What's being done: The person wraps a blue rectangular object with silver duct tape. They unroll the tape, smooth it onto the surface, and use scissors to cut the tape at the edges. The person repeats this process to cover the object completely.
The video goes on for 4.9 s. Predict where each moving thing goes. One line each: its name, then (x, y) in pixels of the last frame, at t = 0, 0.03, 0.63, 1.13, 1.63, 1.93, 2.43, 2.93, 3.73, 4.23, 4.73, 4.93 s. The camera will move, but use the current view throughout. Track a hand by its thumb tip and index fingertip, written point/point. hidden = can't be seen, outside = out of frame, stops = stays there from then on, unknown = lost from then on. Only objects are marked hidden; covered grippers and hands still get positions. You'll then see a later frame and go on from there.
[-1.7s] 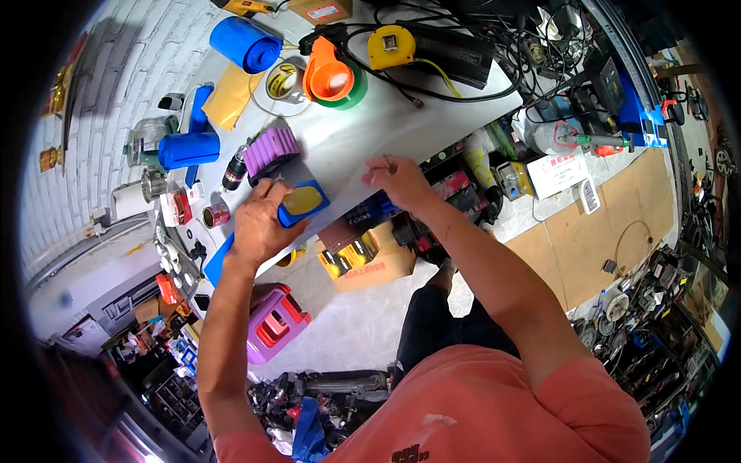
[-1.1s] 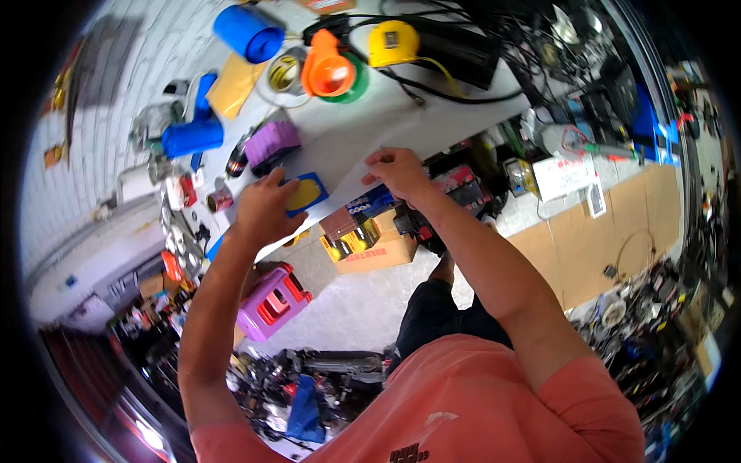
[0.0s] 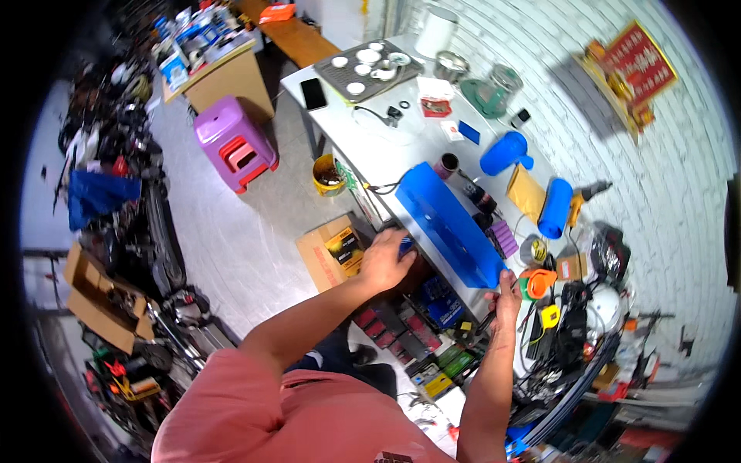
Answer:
blue rectangular battery pack with yellow end: (449, 227) (450, 227) (458, 242) (456, 242) (440, 245) (446, 221) (445, 196) (426, 187) (431, 201) (416, 185) (426, 207) (425, 201)
black scissors: hidden hidden (499, 324) (481, 324) (469, 330) (482, 273) (479, 195) (464, 166) (422, 159) (409, 162) (420, 168) (418, 169)
left hand: (410, 256)/(405, 232) (400, 260)/(395, 239) (409, 206)/(410, 227) (419, 171)/(420, 210) (385, 196)/(390, 214) (376, 206)/(388, 222) (375, 210)/(392, 227) (353, 218)/(369, 224) (365, 207)/(381, 207) (376, 189)/(393, 195) (377, 224)/(388, 226) (380, 220)/(386, 223)
right hand: (506, 271)/(507, 271) (509, 269)/(506, 270) (523, 274)/(508, 283) (511, 277)/(500, 287) (507, 287)/(503, 296) (509, 216)/(528, 227) (489, 150)/(509, 152) (457, 143)/(484, 144) (395, 163)/(438, 146) (388, 156)/(429, 139) (394, 173)/(436, 146) (389, 174)/(433, 147)

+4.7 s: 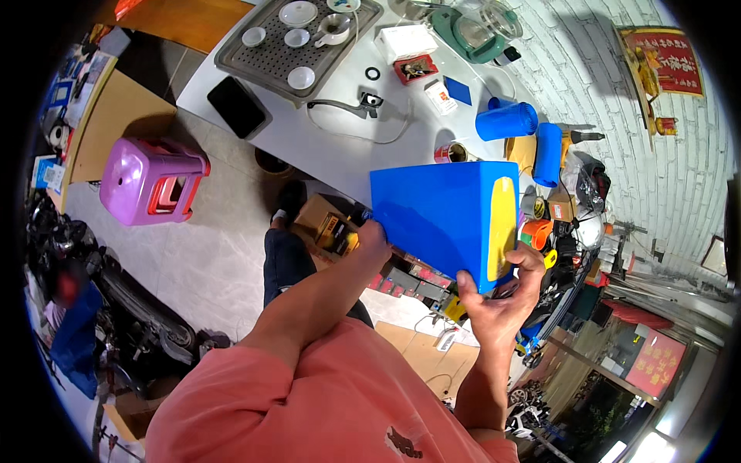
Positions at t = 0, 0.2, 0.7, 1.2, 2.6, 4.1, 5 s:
blue rectangular battery pack with yellow end: (446, 220) (445, 216) (449, 209) (453, 211) (443, 200) stops
black scissors: (500, 292) (502, 295) (506, 306) (507, 301) (464, 384) (479, 371) (497, 371)
left hand: (374, 218)/(384, 214) (376, 214)/(384, 217) (365, 203)/(366, 206) (369, 180)/(369, 183) (401, 319)/(398, 324) (412, 306)/(410, 305) (422, 308)/(418, 306)
right hand: (458, 277)/(511, 255) (450, 276)/(508, 254) (445, 270)/(504, 247) (446, 269)/(506, 253) (410, 335)/(426, 317) (420, 314)/(423, 314) (430, 313)/(428, 311)

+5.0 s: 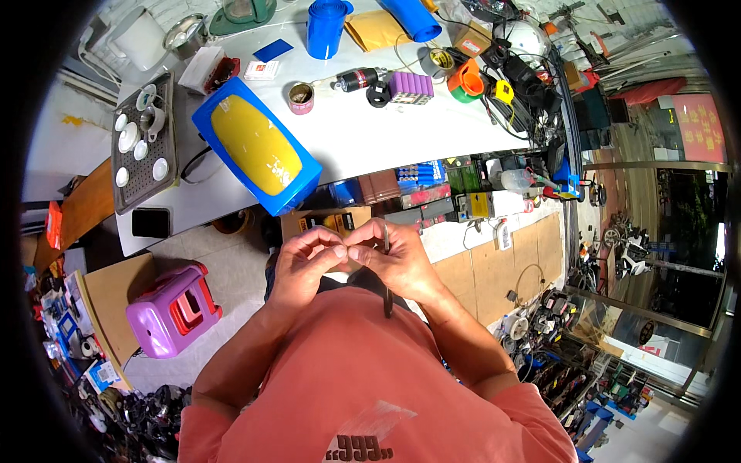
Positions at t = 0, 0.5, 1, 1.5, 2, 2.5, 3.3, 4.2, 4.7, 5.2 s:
black scissors: (387, 278) (397, 278) (403, 279) (417, 277) (428, 275) (393, 137) (387, 135) stops
roll of silver duct tape: (438, 63) (438, 63) (438, 63) (438, 63) (438, 63) (438, 63) (437, 52) (434, 198) (435, 221) (421, 236)
left hand: (341, 248)/(343, 248) (323, 244)/(331, 245) (238, 240)/(239, 241) (219, 223)/(221, 224) (244, 241)/(245, 245) (185, 206)/(183, 191) (293, 138)/(282, 126) (422, 233)/(428, 201) (406, 252)/(408, 220) (389, 262)/(382, 257)
right hand: (351, 248)/(348, 246) (335, 246)/(327, 241) (368, 257)/(367, 251) (406, 268)/(406, 267) (410, 238)/(411, 238) (346, 152)/(357, 142) (439, 53)/(439, 58) (418, 245)/(446, 206) (420, 267)/(449, 243) (414, 277)/(434, 253)

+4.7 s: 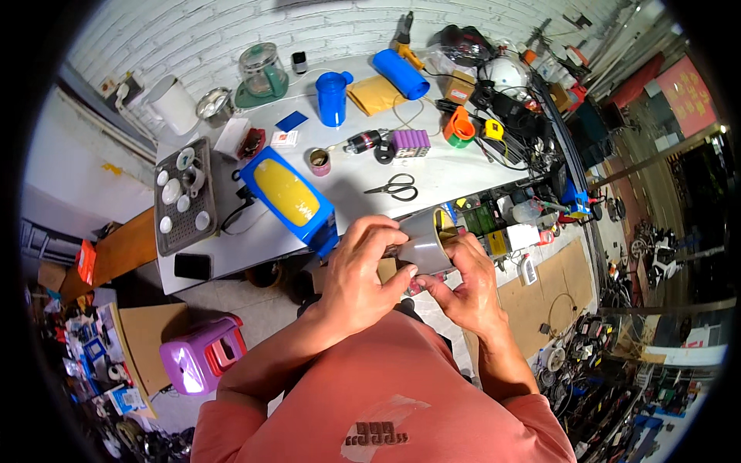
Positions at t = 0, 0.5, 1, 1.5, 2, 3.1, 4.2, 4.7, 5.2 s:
roll of silver duct tape: (426, 241) (416, 253) (399, 271) (309, 219) (344, 191) (347, 251) stops
left hand: (405, 268)/(401, 239) (391, 275)/(384, 270) (371, 266)/(354, 266) (271, 179)/(256, 178) (268, 123)/(256, 134) (260, 172)/(249, 176) stops
right hand: (422, 283)/(440, 257) (418, 292)/(429, 267) (405, 314)/(415, 268) (295, 268)/(332, 217) (312, 214)/(371, 163) (311, 277)/(351, 209) (310, 281)/(362, 220) stops

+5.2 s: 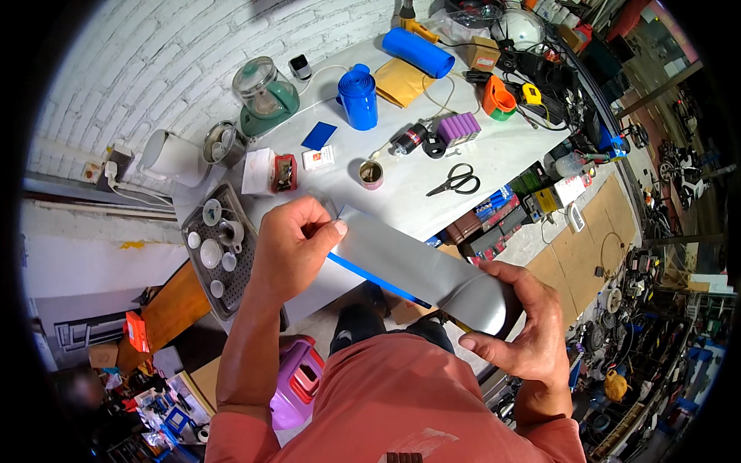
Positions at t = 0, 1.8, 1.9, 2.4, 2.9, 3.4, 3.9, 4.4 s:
roll of silver duct tape: (483, 303) (469, 310) (468, 310) (468, 307) (470, 307) (470, 306) (473, 306) (482, 304)
left hand: (341, 227)/(324, 239) (331, 223)/(314, 235) (331, 223)/(313, 234) (327, 224)/(314, 233) (331, 224)/(316, 235) (329, 223)/(315, 234) (331, 223)/(317, 234) (324, 223)/(313, 231)

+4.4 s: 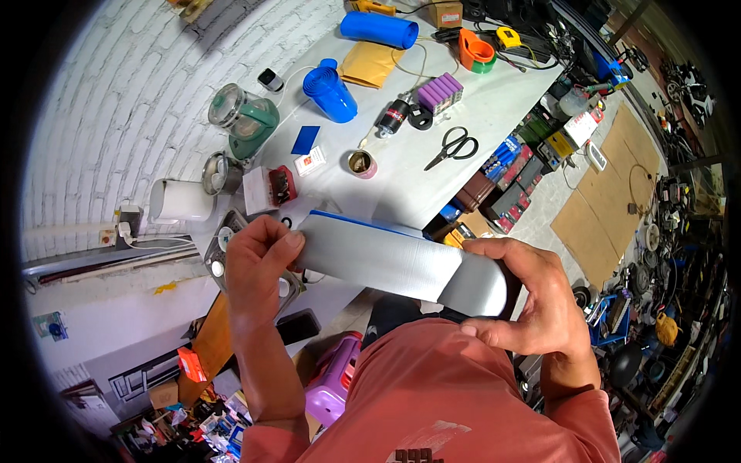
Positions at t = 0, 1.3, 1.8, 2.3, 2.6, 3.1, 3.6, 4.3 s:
left hand: (297, 233)/(291, 244) (311, 230)/(304, 240) (304, 221)/(298, 232) (309, 230)/(304, 241) (311, 230)/(306, 239) (310, 231)/(303, 241) stops
right hand: (471, 330)/(472, 250) (471, 323)/(469, 247) (468, 315)/(467, 239) (468, 320)/(467, 244) (470, 321)/(468, 245) (465, 323)/(467, 247) stops

